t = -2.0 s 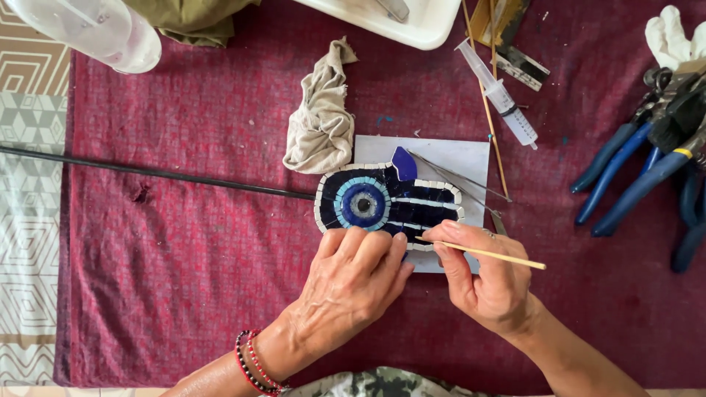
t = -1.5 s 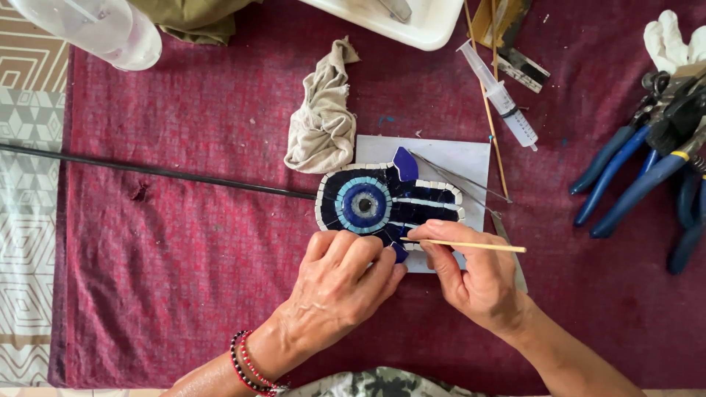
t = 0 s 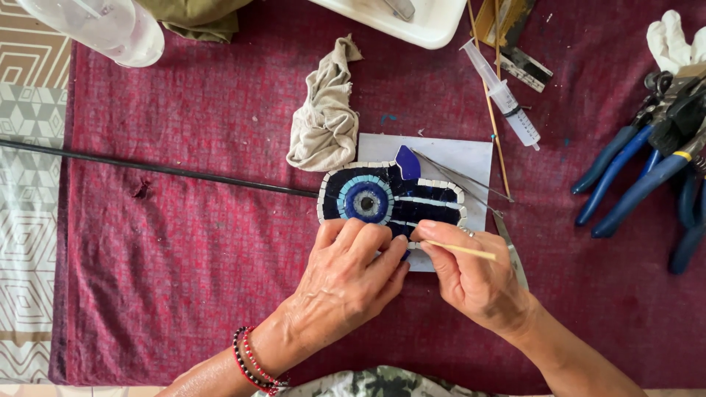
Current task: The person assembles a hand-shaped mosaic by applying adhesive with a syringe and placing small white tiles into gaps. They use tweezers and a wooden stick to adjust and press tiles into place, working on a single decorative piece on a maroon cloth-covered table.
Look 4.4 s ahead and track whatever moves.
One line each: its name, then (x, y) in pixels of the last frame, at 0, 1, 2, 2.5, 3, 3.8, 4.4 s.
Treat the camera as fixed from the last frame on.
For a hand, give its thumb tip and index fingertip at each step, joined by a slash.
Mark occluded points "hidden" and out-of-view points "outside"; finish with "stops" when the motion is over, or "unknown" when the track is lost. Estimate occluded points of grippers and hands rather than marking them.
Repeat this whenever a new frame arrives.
wooden stick: (455, 248) (493, 261) (475, 285) (485, 284) (487, 278) (505, 233) (403, 194)
right hand: (425, 248)/(429, 226) (446, 248)/(466, 247) (430, 257)/(456, 264) (443, 256)/(466, 262) (441, 252)/(466, 256) (455, 235)/(449, 223) (401, 215)/(397, 208)

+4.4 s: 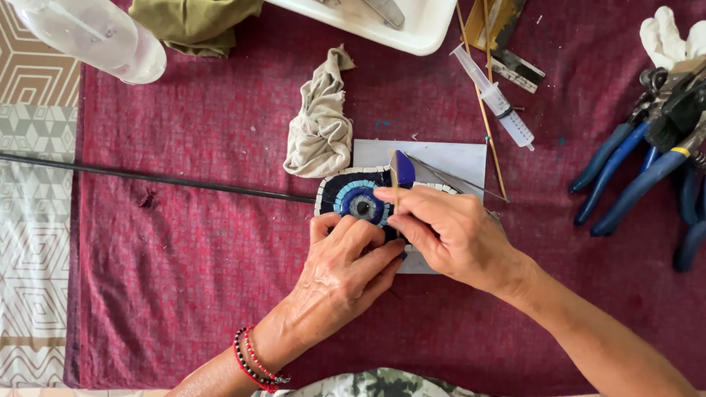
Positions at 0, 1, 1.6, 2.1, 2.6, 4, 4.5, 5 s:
wooden stick: (396, 196) (383, 187) (440, 168) (430, 253) (457, 222) (510, 189) (549, 227) (464, 302)
left hand: (397, 253)/(399, 252) (396, 250)/(395, 258) (393, 252)/(403, 247) (393, 252)/(401, 246) (394, 253)/(396, 250) (394, 252)/(397, 254) (393, 253)/(394, 251) (388, 249)/(391, 237)
right hand: (393, 216)/(390, 210) (391, 214)/(374, 180) (415, 194)/(407, 194) (407, 246)/(460, 270) (415, 239)/(445, 256) (465, 209)/(519, 233) (514, 230)/(492, 267) (428, 277)/(441, 285)

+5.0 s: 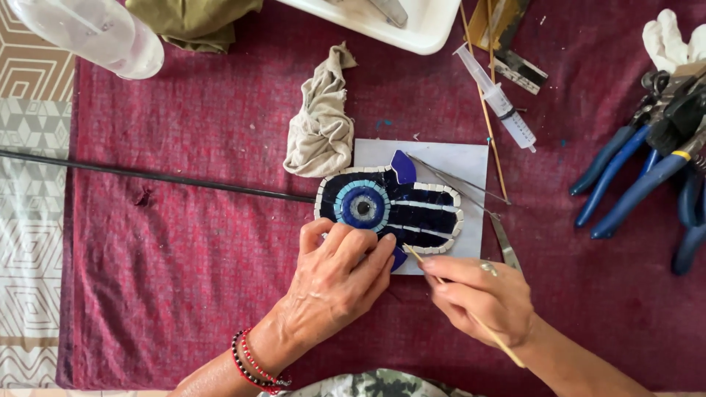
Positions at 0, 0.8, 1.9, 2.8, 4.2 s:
wooden stick: (464, 305) (433, 315) (429, 310) (470, 333) (472, 331)
left hand: (389, 251)/(392, 239) (387, 249)/(391, 242) (390, 230)/(393, 247) (408, 213)/(411, 217) (402, 202)/(402, 224)
right hand: (428, 279)/(441, 287) (414, 288)/(410, 291) (404, 277)/(405, 280) (441, 313)/(443, 317) (437, 302)/(437, 302)

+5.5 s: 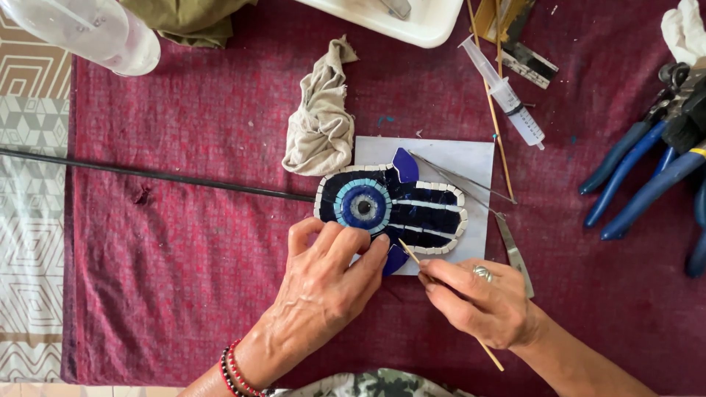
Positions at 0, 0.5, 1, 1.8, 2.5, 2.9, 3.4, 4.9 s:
wooden stick: (451, 305) (452, 304) (452, 302) (440, 305) (467, 285) (456, 286) (481, 296) (485, 298)
left hand: (380, 247)/(387, 240) (386, 237)/(386, 244) (396, 237)/(385, 254) (395, 238)/(397, 235) (392, 239)/(390, 235) (397, 241)/(388, 238) (390, 239)/(383, 249) (388, 229)/(386, 224)
right hand: (425, 279)/(430, 290) (426, 276)/(432, 282) (427, 275)/(432, 282) (426, 282)/(421, 288) (425, 262)/(440, 263) (419, 263)/(439, 270) (447, 272)/(471, 280) (457, 271)/(462, 280)

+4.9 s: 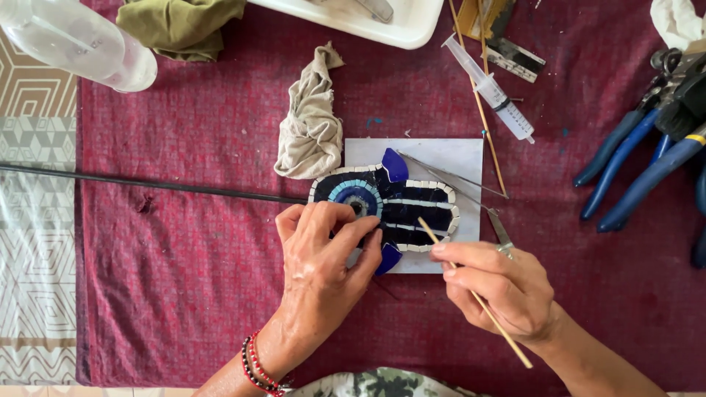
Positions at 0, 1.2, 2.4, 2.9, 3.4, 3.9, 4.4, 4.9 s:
wooden stick: (474, 292) (427, 304) hidden (515, 196) (489, 191) stops
clear plastic syringe: (491, 90) (491, 90) (491, 90) (491, 90) (480, 83) (548, 65) (454, 216) (441, 229)
left hand: (378, 227)/(375, 222) (377, 234)/(390, 228) (376, 218)/(383, 219) (369, 228)/(384, 218) (335, 235)/(352, 234) (345, 248)/(348, 249) (373, 292)/(365, 303) (378, 291)/(366, 309)
right hand: (448, 266)/(452, 275) (413, 281)/(409, 284) (491, 255)/(508, 252) (510, 204)/(522, 185) (482, 97)/(489, 41) (538, 83)/(539, 50) (568, 195)/(467, 240) (512, 206)/(462, 245)

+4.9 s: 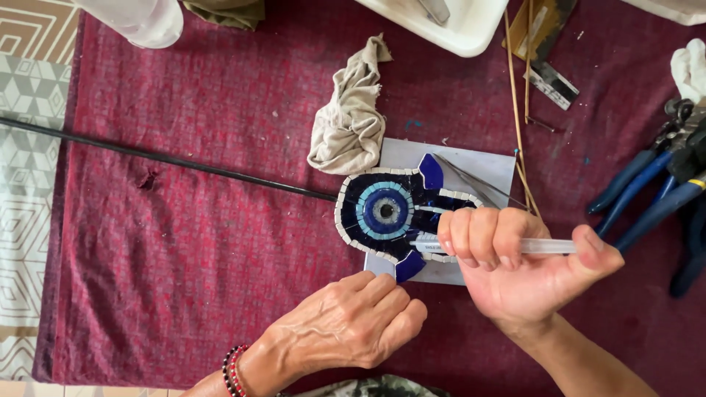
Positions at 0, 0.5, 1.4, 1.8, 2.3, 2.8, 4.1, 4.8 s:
clear plastic syringe: (496, 246) (507, 255) (503, 263) (541, 273) (475, 246) (471, 253) (480, 258) (522, 277)
left hand: (414, 301)/(396, 319) (407, 295)/(399, 303) (401, 292)/(398, 288) (400, 292)/(402, 286) (399, 290)/(398, 285) (397, 289)/(397, 283) (397, 293)/(397, 286) (396, 280)/(410, 273)
right hand: (590, 233)/(516, 265) (595, 254)/(520, 279) (581, 275)/(515, 290) (629, 327)/(510, 284) (431, 224)/(419, 222) (435, 234)/(418, 235) (429, 248)/(416, 240) (453, 254)/(454, 251)

